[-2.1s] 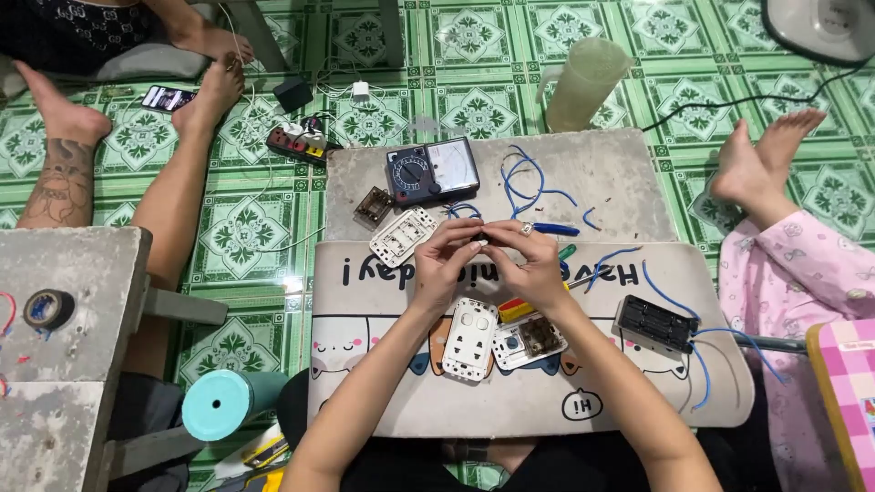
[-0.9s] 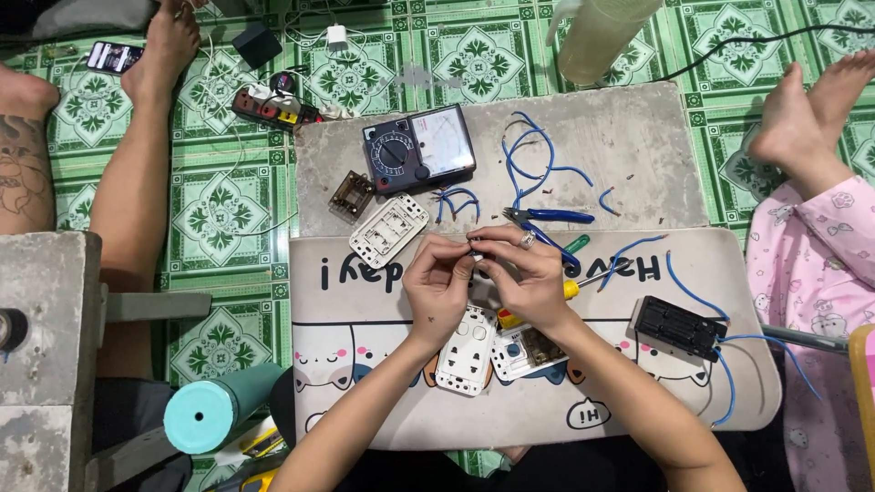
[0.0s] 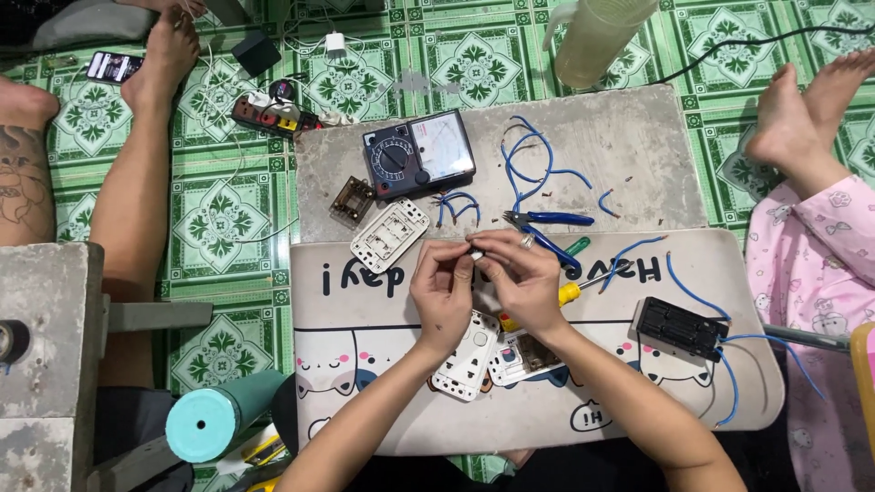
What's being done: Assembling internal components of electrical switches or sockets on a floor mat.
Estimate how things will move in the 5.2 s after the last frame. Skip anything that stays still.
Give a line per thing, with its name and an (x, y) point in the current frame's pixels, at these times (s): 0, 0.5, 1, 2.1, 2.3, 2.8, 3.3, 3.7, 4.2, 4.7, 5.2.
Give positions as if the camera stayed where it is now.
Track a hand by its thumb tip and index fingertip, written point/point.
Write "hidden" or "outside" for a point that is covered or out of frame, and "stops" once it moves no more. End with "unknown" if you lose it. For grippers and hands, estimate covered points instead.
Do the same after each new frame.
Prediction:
small black and white switch module: (476, 253) (482, 253) (479, 258) (481, 254) (482, 253) (478, 251) (485, 256) (496, 265) (507, 266) (502, 296) (488, 293)
left hand: (468, 252)/(469, 250) (479, 255)/(476, 237) (471, 257)/(469, 257) (483, 254)/(470, 255) (484, 255)/(471, 255) (480, 253)/(471, 252) (485, 260)/(481, 246) (491, 270)/(490, 256) (498, 270)/(498, 268) (516, 333)/(517, 265) (519, 329)/(502, 249)
right hand: (476, 254)/(471, 242) (480, 257)/(478, 241) (478, 260)/(473, 249) (481, 255)/(476, 243) (481, 253)/(476, 243) (478, 255)/(473, 244) (488, 266)/(484, 245) (491, 280)/(490, 247) (501, 272)/(481, 261) (508, 298)/(487, 309) (484, 291)/(476, 303)

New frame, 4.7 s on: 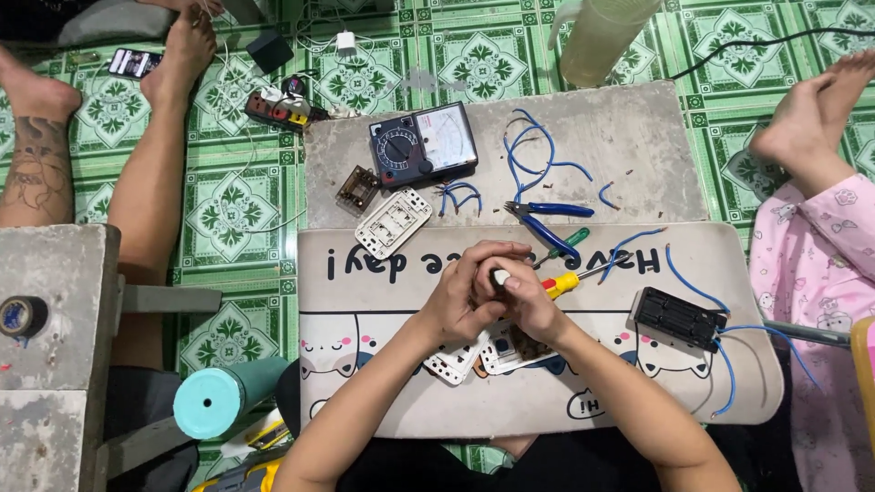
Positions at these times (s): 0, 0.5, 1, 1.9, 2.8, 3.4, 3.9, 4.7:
small black and white switch module: (499, 277) (485, 275) (484, 275) (478, 246) (477, 257) (473, 256) (455, 266) (445, 255)
yellow and red screwdriver: (561, 284) (561, 284) (561, 284) (561, 284) (561, 284) (525, 272) (510, 239) (510, 239)
left hand: (510, 310)/(514, 247) (513, 306)/(499, 232) (495, 290)/(500, 252) (479, 252)/(486, 236) (491, 265)/(490, 245) (481, 257)/(477, 246) (453, 265)/(453, 254) (450, 257)/(449, 245)
right hand: (505, 280)/(485, 292) (482, 274)/(475, 287) (479, 273)/(478, 291) (516, 249)/(500, 242) (540, 252)/(537, 250) (505, 270)/(504, 267) (476, 286)/(474, 276) (481, 272)/(463, 248)

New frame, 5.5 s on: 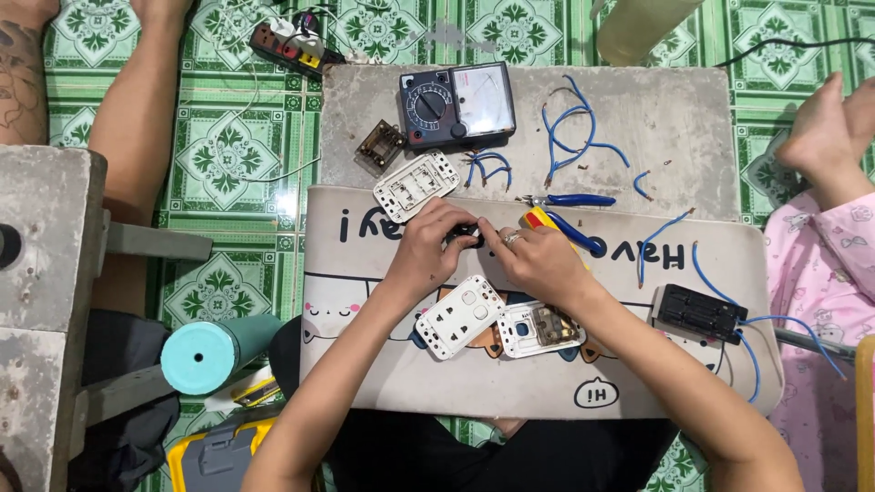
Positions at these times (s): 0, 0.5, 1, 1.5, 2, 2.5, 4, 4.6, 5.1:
small black and white switch module: (468, 231) (468, 233) (468, 232) (478, 231) (494, 233) stops
left hand: (477, 233)/(476, 222) (476, 238)/(476, 226) (475, 238)/(475, 224) (487, 236)/(489, 219) (492, 242)/(492, 222) (497, 248)/(498, 226) (492, 237)/(494, 228) stops
right hand: (503, 247)/(485, 226) (512, 246)/(486, 231) (514, 244)/(498, 228) (508, 250)/(505, 228) (503, 256)/(506, 229) (502, 246)/(507, 234) (495, 247)/(500, 237) stops

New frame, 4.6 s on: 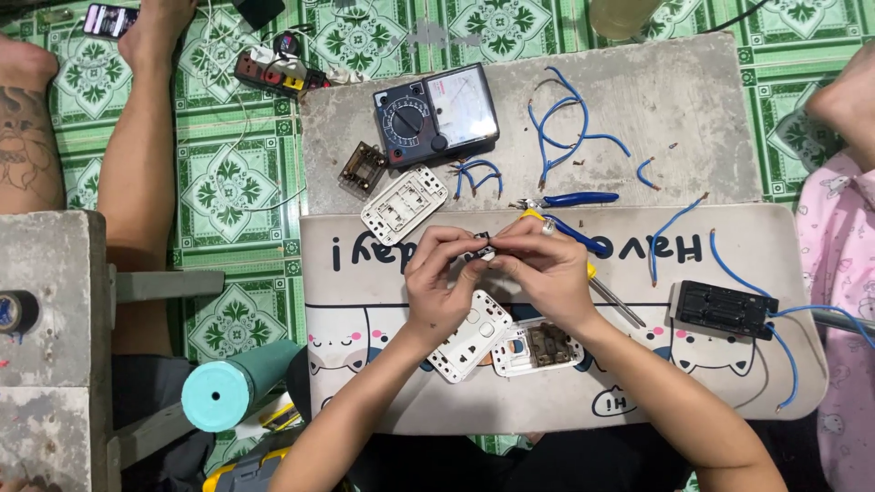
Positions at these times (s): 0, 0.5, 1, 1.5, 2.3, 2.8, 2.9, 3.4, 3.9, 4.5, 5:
small black and white switch module: (484, 247) (485, 252) (489, 249) (486, 247) (487, 249) (474, 236) (470, 235) (462, 228) (466, 229) (448, 223) (443, 224)
small green-handled screwdriver: hidden hidden hidden hidden hidden (537, 255) (539, 253) (525, 271) (517, 267) (492, 267) (480, 268)
left hand: (482, 255)/(483, 242) (479, 254)/(482, 247) (484, 257)/(486, 247) (481, 254)/(482, 243) (488, 253)/(487, 232) (475, 246)/(479, 222) (467, 242)/(475, 219) (459, 232)/(470, 215) (465, 230)/(479, 209) (443, 227)/(457, 207) (439, 224)/(453, 209)
right hand: (488, 260)/(491, 243) (484, 263)/(488, 248) (493, 258)/(496, 246) (483, 257)/(480, 234) (496, 257)/(492, 237) (543, 274)/(548, 264) (545, 263)/(552, 255) (514, 272)/(494, 243) (509, 268)/(488, 240) (480, 266)/(458, 230) (467, 268)/(449, 228)

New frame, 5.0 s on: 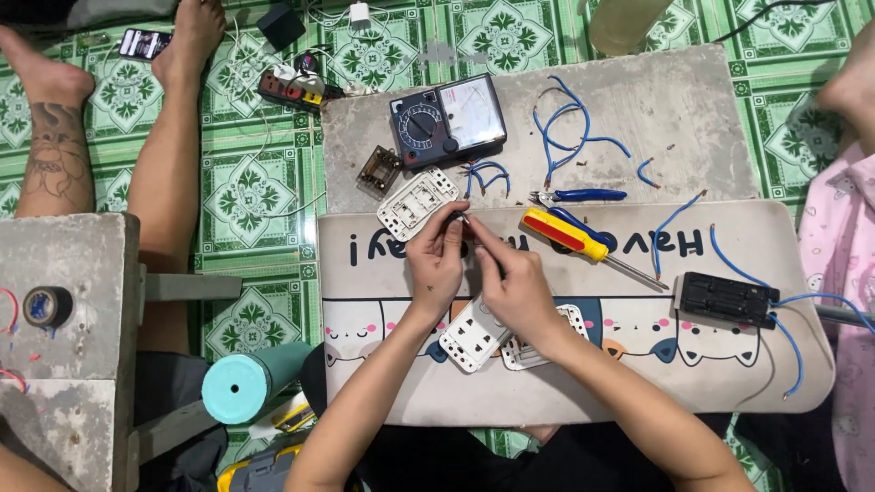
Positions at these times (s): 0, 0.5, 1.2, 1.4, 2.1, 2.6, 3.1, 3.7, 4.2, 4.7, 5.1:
small black and white switch module: (457, 217) (434, 222) (444, 224) (439, 222) (437, 222) (439, 222) (435, 220) (437, 211) (446, 213) (447, 225) (535, 303)
small green-handled screwdriver: (492, 257) (454, 263) (481, 264) (473, 268) (467, 264) (467, 258) (463, 252) (474, 248) (476, 248) (478, 250) (550, 313)
left hand: (453, 217)/(466, 204) (434, 220)/(445, 210) (440, 219)/(454, 212) (433, 218)/(448, 215) (432, 219)/(448, 217) (433, 217)/(450, 216) (432, 217)/(447, 213) (432, 211)/(447, 195) (443, 212)/(450, 200) (445, 219)/(449, 206) (536, 296)/(546, 284)
right hand: (479, 258)/(463, 220) (455, 262)/(446, 225) (471, 263)/(456, 225) (467, 269)/(452, 231) (465, 267)/(451, 231) (462, 259)/(447, 226) (458, 252)/(442, 220) (463, 242)/(449, 211) (466, 241)/(452, 212) (468, 247)/(453, 205) (554, 318)/(528, 274)

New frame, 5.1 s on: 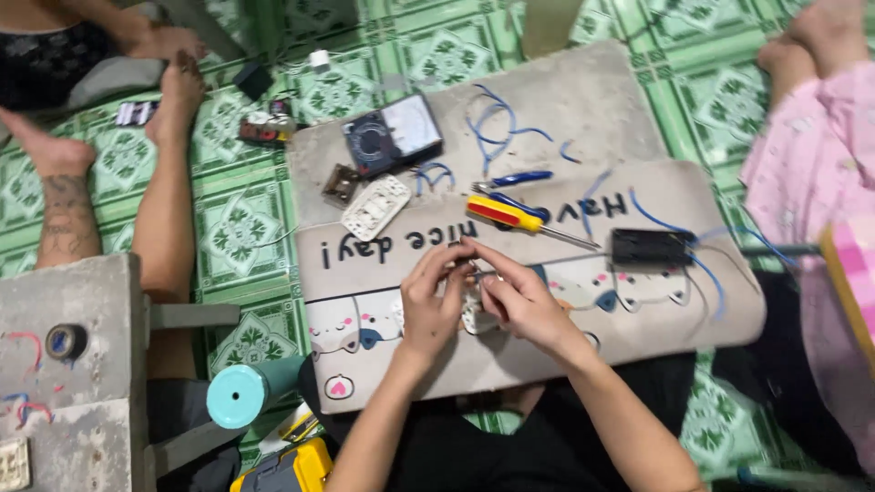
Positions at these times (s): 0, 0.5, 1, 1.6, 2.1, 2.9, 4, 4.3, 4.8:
small black and white switch module: (466, 265) (540, 300) (532, 299) (514, 303) (502, 302) stops
small green-handled screwdriver: (487, 276) (556, 313) (545, 310) (525, 314) (526, 315) (521, 311) (512, 309) (517, 310) hidden
left hand: (467, 260)/(472, 247) (536, 298)/(539, 283) (523, 300)/(520, 285) (511, 300)/(510, 289) (505, 302)/(499, 288) (501, 298)/(497, 287) (500, 299)/(496, 287) (507, 303)/(496, 291) (500, 301)/(497, 293)
right hand: (490, 280)/(463, 245) (554, 315)/(531, 286) (539, 312)/(516, 285) (522, 316)/(505, 292) (526, 320)/(502, 292) (520, 309)/(496, 288) (515, 314)/(502, 299) (522, 315)/(510, 300) (518, 324)/(504, 299)

